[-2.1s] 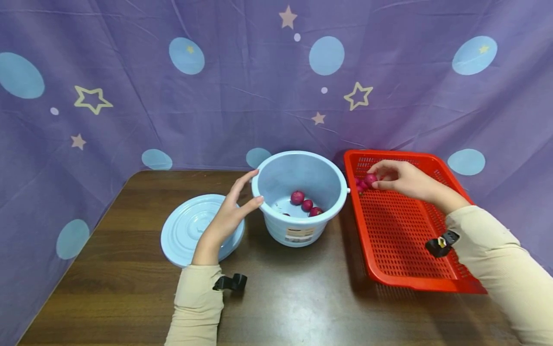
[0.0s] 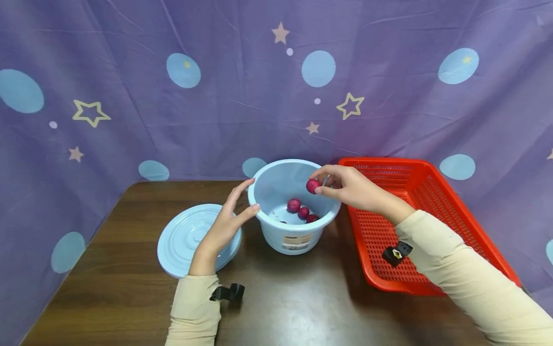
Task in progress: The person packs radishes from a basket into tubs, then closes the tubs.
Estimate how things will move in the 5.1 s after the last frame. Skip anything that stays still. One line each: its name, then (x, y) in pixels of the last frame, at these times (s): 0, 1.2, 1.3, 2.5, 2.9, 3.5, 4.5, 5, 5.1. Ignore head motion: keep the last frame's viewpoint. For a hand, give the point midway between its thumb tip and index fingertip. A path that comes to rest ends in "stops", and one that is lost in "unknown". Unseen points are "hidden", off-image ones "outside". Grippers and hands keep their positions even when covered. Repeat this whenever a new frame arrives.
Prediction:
red radish: hidden hidden hidden hidden hidden (360, 177) (342, 164) (321, 171) (316, 173)
right hand: (307, 187) (346, 175) (346, 178) (347, 194) (349, 193) (354, 173) (335, 163) (315, 169) (310, 172)

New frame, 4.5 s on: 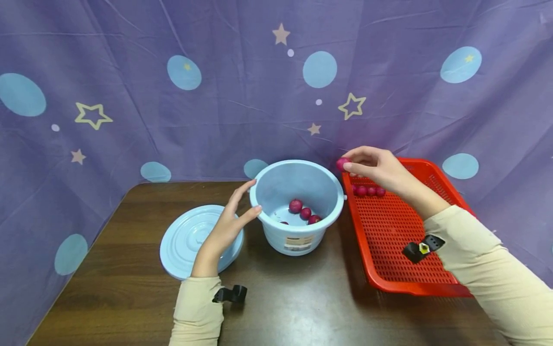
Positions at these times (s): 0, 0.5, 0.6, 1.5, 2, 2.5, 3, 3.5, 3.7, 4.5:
red radish: (344, 164) (322, 171) (318, 174) (302, 180) (302, 222) stops
right hand: (337, 163) (317, 170) (312, 172) (294, 180) (310, 167) (337, 163) (357, 166) (368, 171) (371, 173) (374, 189)

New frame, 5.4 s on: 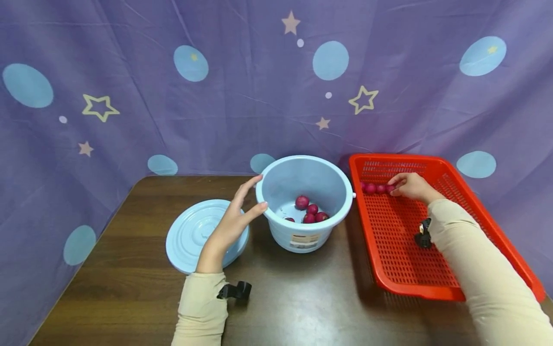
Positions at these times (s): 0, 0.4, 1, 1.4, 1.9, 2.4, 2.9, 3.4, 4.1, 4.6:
red radish: (391, 188) (392, 187) (389, 181) (384, 174) (376, 171) (364, 172) (343, 176) (330, 175) (323, 178) hidden
right hand: (384, 190) (383, 188) (381, 182) (377, 175) (369, 172) (355, 173) (337, 174) (324, 175) (316, 178) (327, 168)

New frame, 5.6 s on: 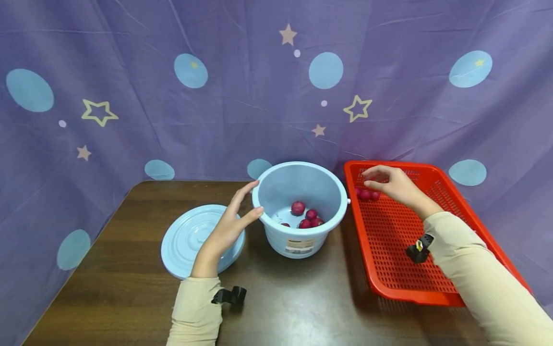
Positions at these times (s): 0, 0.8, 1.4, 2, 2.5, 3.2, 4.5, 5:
red radish: (375, 195) (374, 194) (374, 196) (377, 193) (375, 189) (370, 184) (324, 188) (306, 196)
right hand: (357, 179) (365, 191) (367, 198) (367, 195) (364, 188) (358, 184) (315, 189) (298, 197)

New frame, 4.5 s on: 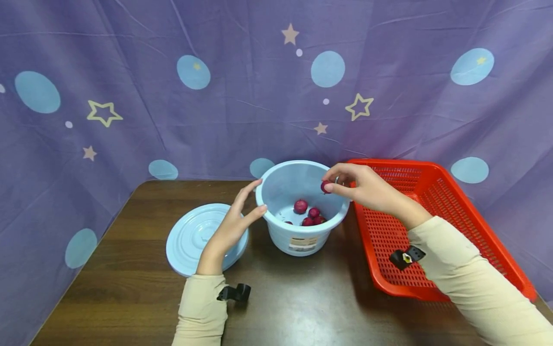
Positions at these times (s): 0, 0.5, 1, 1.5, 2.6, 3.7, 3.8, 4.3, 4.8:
red radish: (327, 186) (309, 194) (310, 196) hidden hidden hidden hidden hidden hidden
right hand: (318, 187) (301, 195) (302, 193) (320, 183) (359, 179) (360, 191) (360, 192) (361, 195) (368, 196)

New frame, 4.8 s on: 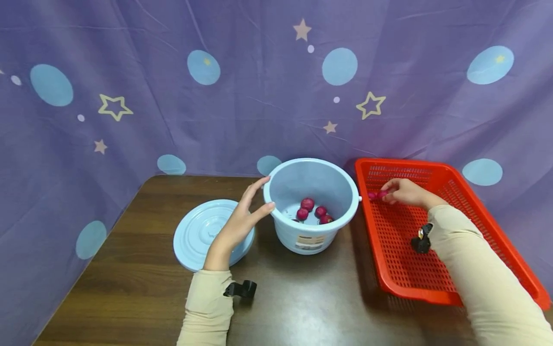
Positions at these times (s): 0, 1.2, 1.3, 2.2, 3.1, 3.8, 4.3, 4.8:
red radish: (383, 195) (383, 187) (383, 186) (351, 190) (322, 202) hidden hidden hidden
right hand: (376, 196) (376, 188) (375, 188) (344, 189) (314, 203) (334, 182) (358, 173) (364, 178)

